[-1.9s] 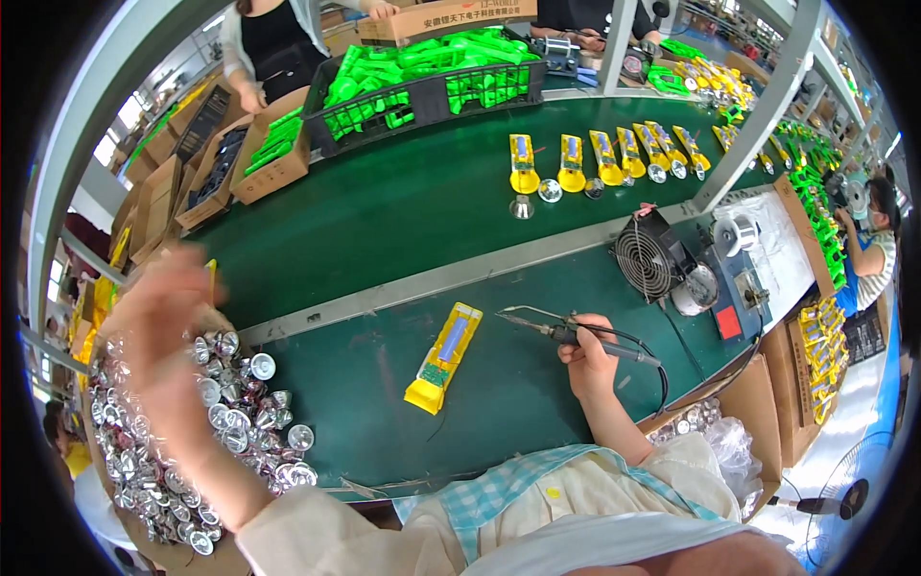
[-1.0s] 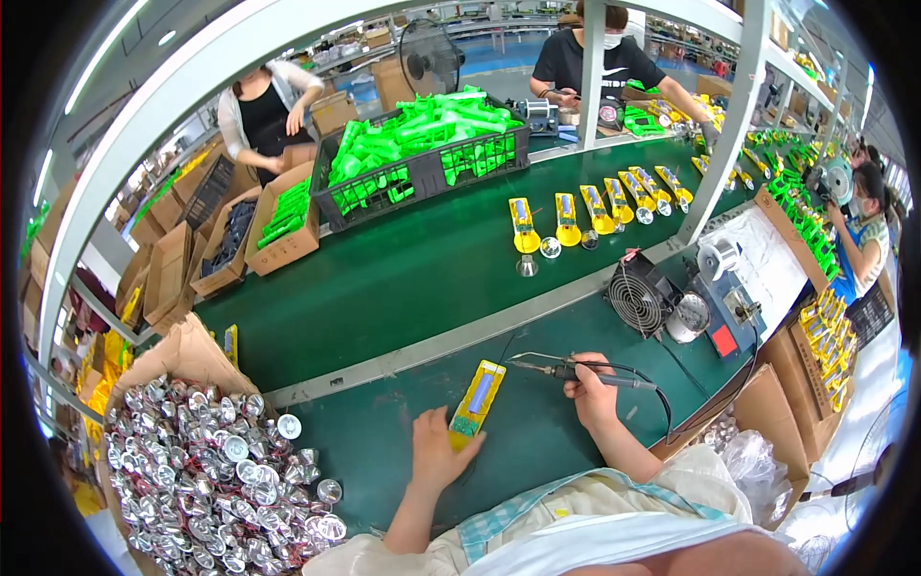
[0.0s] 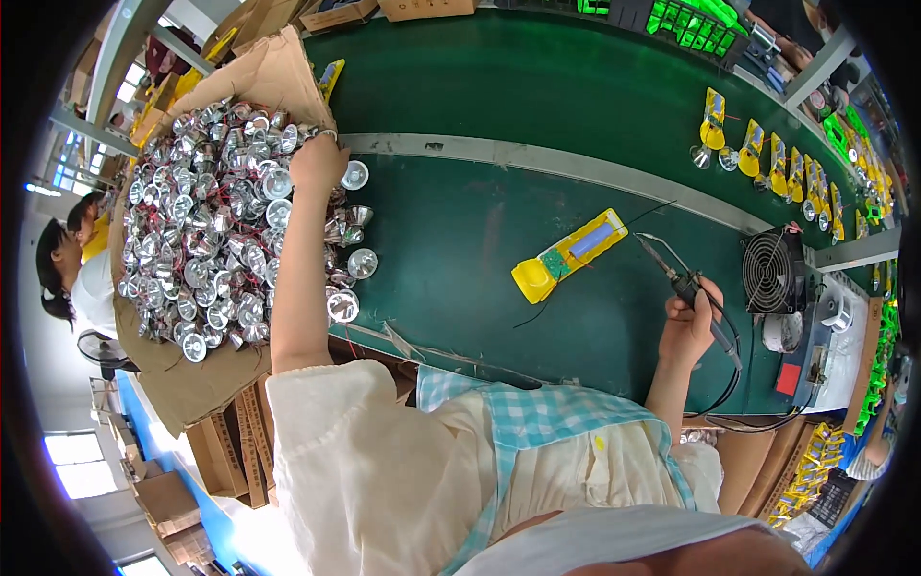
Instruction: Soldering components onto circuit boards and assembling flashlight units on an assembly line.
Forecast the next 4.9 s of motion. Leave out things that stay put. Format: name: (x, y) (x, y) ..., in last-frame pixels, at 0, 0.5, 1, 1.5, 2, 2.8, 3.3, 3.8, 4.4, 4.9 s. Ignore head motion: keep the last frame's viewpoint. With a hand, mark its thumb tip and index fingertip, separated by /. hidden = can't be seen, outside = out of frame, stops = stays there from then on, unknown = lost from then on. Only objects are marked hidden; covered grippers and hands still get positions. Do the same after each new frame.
soldering iron with solder feed tube: (686, 289) (687, 288) (689, 288) (685, 294) (625, 307) (616, 300) (624, 304) (624, 308) (616, 306) (626, 309)
silver reflector cup with wires: (309, 137) (326, 133) (327, 133) (404, 193) hidden hidden (519, 263) (515, 279) hidden hidden
left hand: (349, 149)/(332, 150) (331, 151)/(328, 149) (349, 156)/(341, 153) (401, 180)/(400, 176) (528, 269)/(527, 266) unknown
right hand: (705, 293)/(708, 280) (703, 293)/(705, 279) (705, 293)/(707, 280) (701, 298)/(702, 284) (629, 314)/(639, 298) (621, 305)/(630, 290) (630, 308)/(639, 293) (631, 312)/(640, 298) (621, 311)/(629, 297) (634, 314)/(643, 300)

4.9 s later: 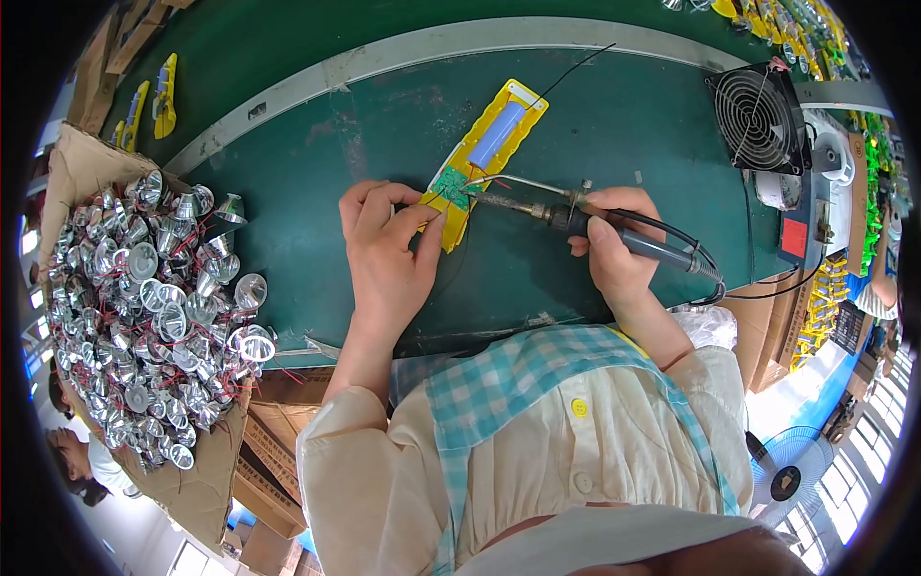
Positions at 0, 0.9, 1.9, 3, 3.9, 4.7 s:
soldering iron with solder feed tube: (578, 222) (714, 195) (686, 167) (679, 176) (669, 178) (561, 235)
yellow flashlight housing with circuit board: (481, 161) outside outside stops
yellow flashlight housing with circuit board: (164, 95) (164, 95) (169, 87) (486, 138) (476, 158) (476, 158)
silver reflector cup with wires: (230, 210) (230, 210) (230, 210) (230, 210) (330, 179) (387, 224)
right hand: (592, 226)/(599, 202) (737, 212)/(736, 192) (691, 172)/(692, 157) (700, 181)/(705, 165) (695, 188)/(696, 165) (580, 245)/(584, 215)

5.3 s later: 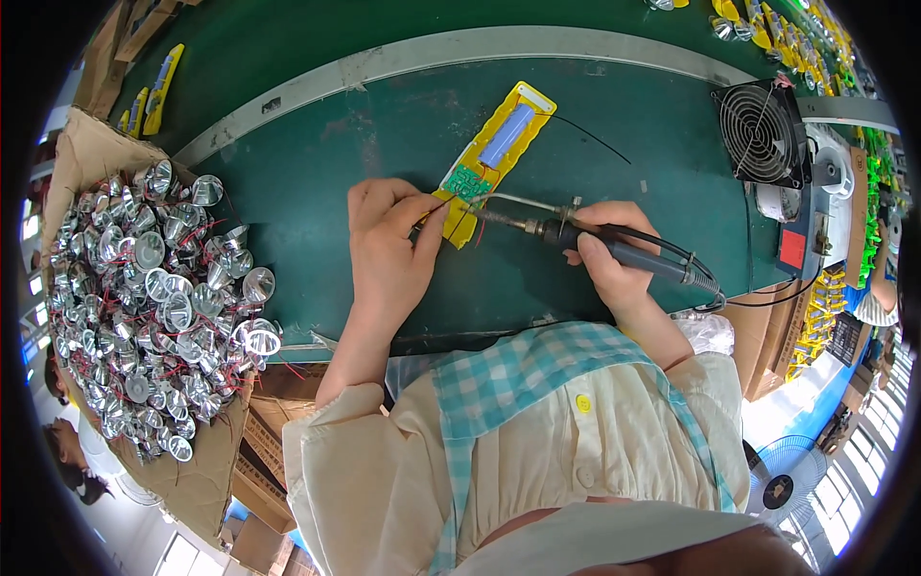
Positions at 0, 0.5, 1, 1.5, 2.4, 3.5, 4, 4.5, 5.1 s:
soldering iron with solder feed tube: (570, 236) (570, 225) (598, 242) (574, 221) (573, 222) (665, 202) (663, 193) stops
yellow flashlight housing with circuit board: (163, 89) (163, 89) (163, 89) (163, 89) (163, 89) (163, 89) (183, 52) (333, 98) (466, 152)
silver reflector cup with wires: (419, 226) (424, 230) (425, 229) (409, 225) hidden outside stops
left hand: (437, 215)/(434, 206) (447, 214)/(444, 206) (446, 215)/(443, 206) (435, 212)/(429, 206) (444, 204)/(439, 204) (288, 0)/outside (230, 9)/(214, 18) (320, 131)/(280, 146) (444, 215)/(409, 171)
right hand: (580, 247)/(586, 219) (579, 233)/(586, 207) (620, 250)/(624, 224) (585, 230)/(593, 207) (586, 230)/(594, 206) (667, 206)/(676, 192) (655, 186)/(654, 173) (663, 187)/(665, 175) (689, 193)/(692, 176)

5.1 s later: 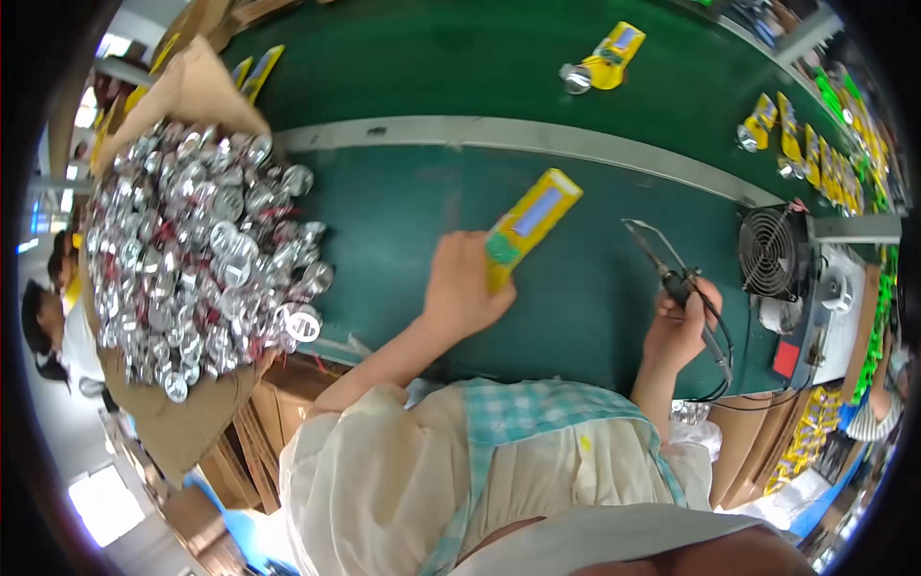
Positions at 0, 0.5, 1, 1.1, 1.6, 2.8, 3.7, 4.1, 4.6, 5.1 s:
soldering iron with solder feed tube: (678, 288) (669, 286) (664, 286) (663, 288) (643, 298) (592, 304) (590, 297) (585, 296) (591, 297) (623, 294)
silver reflector cup with wires: (296, 180) (288, 189) (432, 231) (432, 231) (441, 240) hidden (469, 279) (478, 283) (488, 288) (498, 292)
left hand: (498, 273)/(481, 231) (299, 185)/(280, 197) (394, 237)/(398, 211) (402, 236)/(395, 217) (457, 216)/(458, 213) (491, 276)/(490, 270) (485, 269)/(485, 264) (491, 265)/(490, 262) (491, 265)/(489, 264) (506, 289)/(491, 252)
right hand: (696, 296)/(701, 282) (691, 295)/(695, 280) (684, 293)/(688, 277) (684, 294)/(687, 279) (660, 303)/(666, 285) (597, 308)/(605, 290) (599, 302)/(608, 285) (590, 301)/(601, 282) (598, 303)/(608, 285) (636, 301)/(645, 284)

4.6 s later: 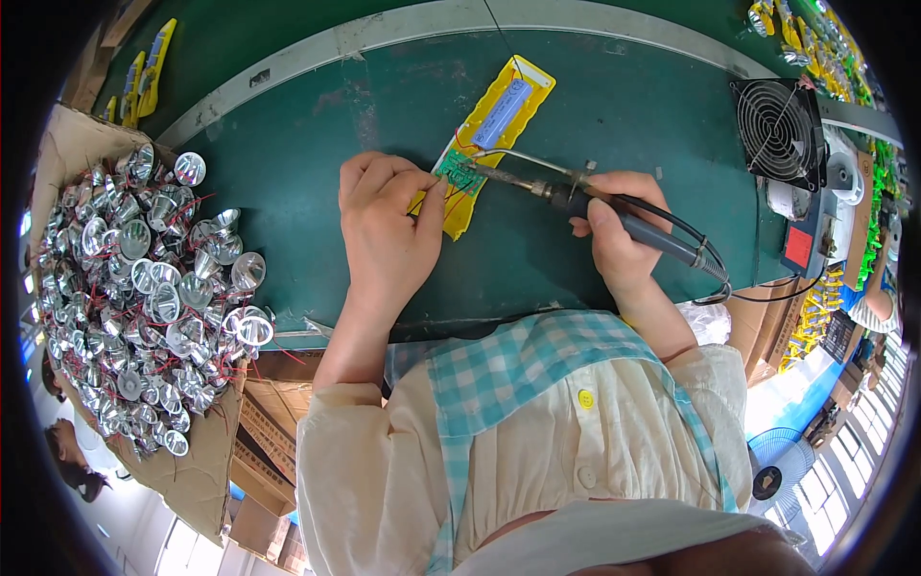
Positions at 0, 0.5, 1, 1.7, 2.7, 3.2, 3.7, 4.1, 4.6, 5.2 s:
soldering iron with solder feed tube: (578, 202) (622, 193) (667, 188) (658, 185) (649, 177) (598, 218) (580, 211) (567, 207) (578, 207) (581, 213)
yellow flashlight housing with circuit board: (489, 143) (495, 136) outside outside outside outside hidden hidden hidden hidden
yellow flashlight housing with circuit board: (155, 68) (155, 68) (155, 68) (185, 37) (483, 148) stops
silver reflector cup with wires: (435, 224) (450, 227) (488, 81) outside outside outside hidden hidden hidden hidden
silver reflector cup with wires: hidden hidden hidden hidden hidden (353, 238) (400, 231) (406, 223) (408, 223) (409, 237)
left hand: (435, 186)/(432, 186) (463, 210)/(431, 169) outside (194, 62)/(168, 68) (189, 203)/(191, 190) (335, 191)/(330, 179) (429, 199)/(427, 193) (435, 196)/(433, 190) (434, 195)/(433, 189) (437, 208)/(435, 203)
right hand: (590, 209)/(600, 183) (640, 200)/(648, 177) (687, 194)/(697, 179) (675, 191)/(684, 175) (676, 183)/(681, 162) (620, 221)/(627, 196) (593, 218)/(601, 190) (577, 214)/(585, 185) (592, 213)/(601, 186) (595, 220)/(603, 193)

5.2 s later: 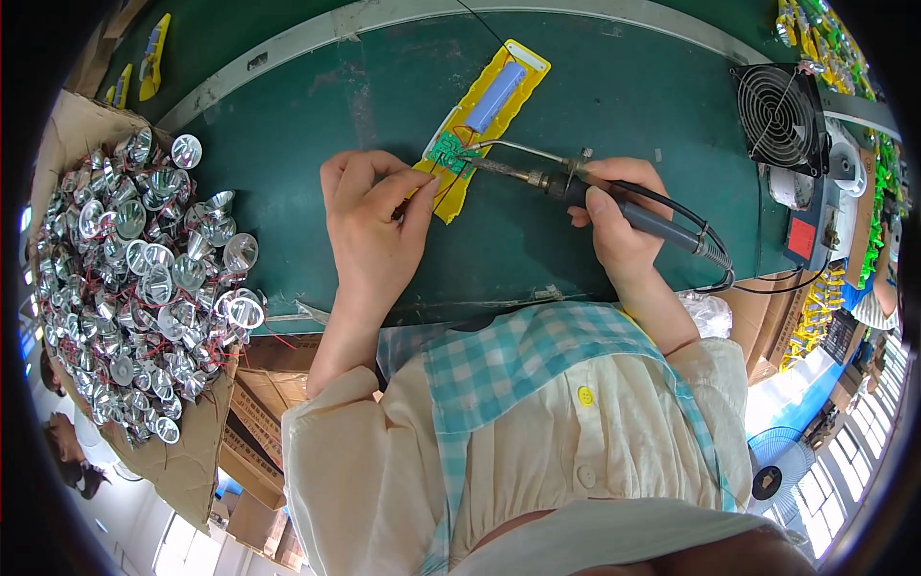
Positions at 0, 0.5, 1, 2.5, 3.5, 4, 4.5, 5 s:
soldering iron with solder feed tube: (576, 190) (565, 193) (593, 191) hidden (578, 172) (578, 173) (611, 171) (659, 162)
yellow flashlight housing with circuit board: (478, 130) (478, 130) (476, 131) (440, 134) stops
silver reflector cup with wires: (399, 212) (404, 208) (406, 213) (536, 164) stops
left hand: (429, 186)/(427, 180) (432, 184)/(430, 180) (433, 190)/(429, 183) (448, 150)/(446, 133) (442, 156)/(441, 150) (439, 155)/(439, 152) (443, 153)/(440, 151) (420, 164)/(417, 111)
right hand: (591, 197)/(598, 170) (580, 199)/(588, 171) (618, 194)/(622, 167) unknown

